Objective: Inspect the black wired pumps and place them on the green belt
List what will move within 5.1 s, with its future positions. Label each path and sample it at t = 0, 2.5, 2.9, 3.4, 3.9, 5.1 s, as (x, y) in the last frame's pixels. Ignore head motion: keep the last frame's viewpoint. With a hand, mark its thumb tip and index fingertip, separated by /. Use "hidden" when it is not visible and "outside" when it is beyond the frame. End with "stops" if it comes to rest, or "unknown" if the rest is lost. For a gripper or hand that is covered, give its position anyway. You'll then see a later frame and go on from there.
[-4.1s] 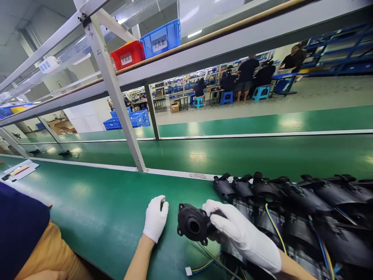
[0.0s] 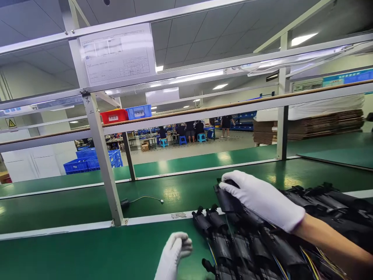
black wired pump: (229, 201) (160, 224) (166, 226) (183, 211) (182, 199) (164, 196)
left hand: (180, 237)/(188, 238) (150, 233)/(178, 236) (152, 237)/(183, 240) (194, 253)/(163, 225) unknown

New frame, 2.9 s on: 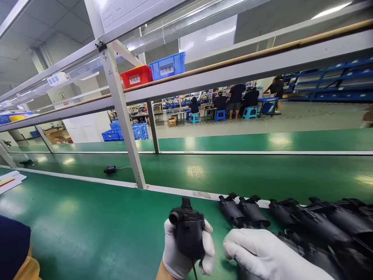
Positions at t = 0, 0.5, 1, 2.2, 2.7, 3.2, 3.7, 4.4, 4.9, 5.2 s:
black wired pump: (189, 230) hidden hidden hidden (196, 149) (199, 173) (168, 178) stops
black wired pump: hidden hidden hidden (252, 271) (252, 271) (252, 271) outside (169, 200) (180, 208) (181, 208)
left hand: (171, 212)/(207, 226) (220, 243)/(184, 202) unknown
right hand: (223, 243)/(241, 265) (245, 238)/(237, 255) (243, 228)/(239, 251) (240, 186)/(225, 198) (202, 149)/(204, 151) (200, 186)/(205, 184) (226, 254)/(227, 247) (202, 258)/(211, 270) (217, 240)/(220, 250) unknown

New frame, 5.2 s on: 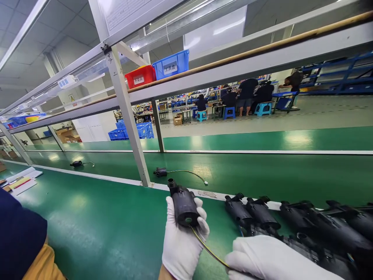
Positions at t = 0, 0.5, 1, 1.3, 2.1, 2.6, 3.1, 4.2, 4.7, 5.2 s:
black wired pump: (184, 205) (187, 216) (196, 224) (201, 224) (201, 226) (202, 225) (201, 223) (210, 182) (209, 158) (154, 168)
left hand: (169, 196)/(189, 195) (170, 204)/(195, 204) (185, 222)/(193, 202) (218, 244)/(170, 199) (216, 237)/(170, 202) (215, 235)/(170, 202) (217, 234)/(171, 201) (172, 202)/(156, 189) (200, 233)/(191, 210) (207, 232)/(194, 212)

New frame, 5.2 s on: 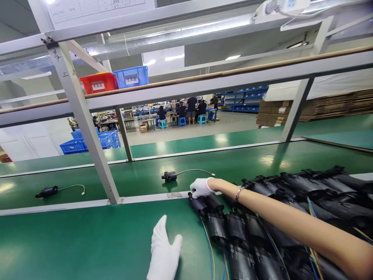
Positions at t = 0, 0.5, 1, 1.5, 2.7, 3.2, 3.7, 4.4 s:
black wired pump: (198, 205) (182, 237) (193, 274) (200, 277) (199, 188) (216, 147) (215, 165) (215, 165)
left hand: (177, 235)/(165, 217) (163, 212)/(189, 215) (159, 235)/(207, 247) (215, 275)/(176, 231) (152, 234)/(150, 224) (161, 241)/(154, 226) (166, 244)/(160, 230) (164, 216)/(188, 225)
right hand: (189, 192)/(192, 190) (166, 202)/(168, 204) (211, 217)/(205, 233) (230, 262)/outside (217, 185)/(206, 199) (211, 141)/(212, 140) (200, 184)/(201, 182) (166, 216)/(169, 212)

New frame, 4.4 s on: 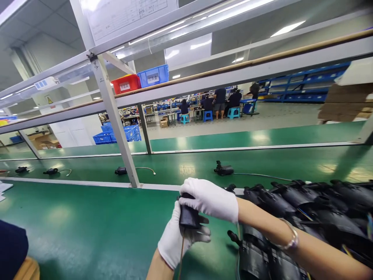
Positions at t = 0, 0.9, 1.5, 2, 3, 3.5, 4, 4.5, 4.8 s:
black wired pump: (224, 170) (204, 170) (200, 171) (179, 182) stops
black wired pump: (189, 212) (177, 211) (162, 208) (148, 203) (181, 230) (188, 246) (176, 235) (178, 246) (186, 236)
left hand: (177, 199)/(200, 212) (167, 201)/(185, 209) (153, 202)/(170, 204) (138, 201)/(153, 192) (195, 262)/(174, 215) (194, 246)/(162, 217) (160, 219)/(187, 220) (155, 225)/(190, 225) (204, 268)/(167, 208)
right hand: (179, 199)/(182, 197) (208, 172)/(208, 169) (201, 171)/(201, 170) (184, 197)/(192, 202) (202, 228)/(212, 256) (214, 232)/(210, 254) (219, 225)/(211, 248) (220, 227)/(214, 250) (216, 228)/(215, 251)

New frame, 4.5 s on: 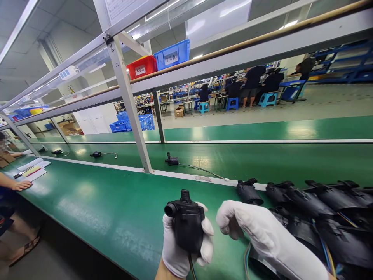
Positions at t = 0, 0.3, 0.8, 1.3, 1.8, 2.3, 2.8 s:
black wired pump: (188, 224) (197, 217) (198, 222) (199, 224) (199, 220) (198, 217) (198, 214)
left hand: (167, 204)/(201, 208) (212, 244)/(179, 191) (210, 240)/(165, 192) (216, 241)/(167, 195) (218, 239)/(169, 192) (209, 233)/(170, 191) (211, 230)/(171, 189)
right hand: (235, 212)/(225, 233) (230, 212)/(226, 234) (232, 223)/(219, 236) (234, 223)/(224, 238) (234, 220)/(224, 235) (231, 214)/(220, 231) (213, 214)/(218, 226)

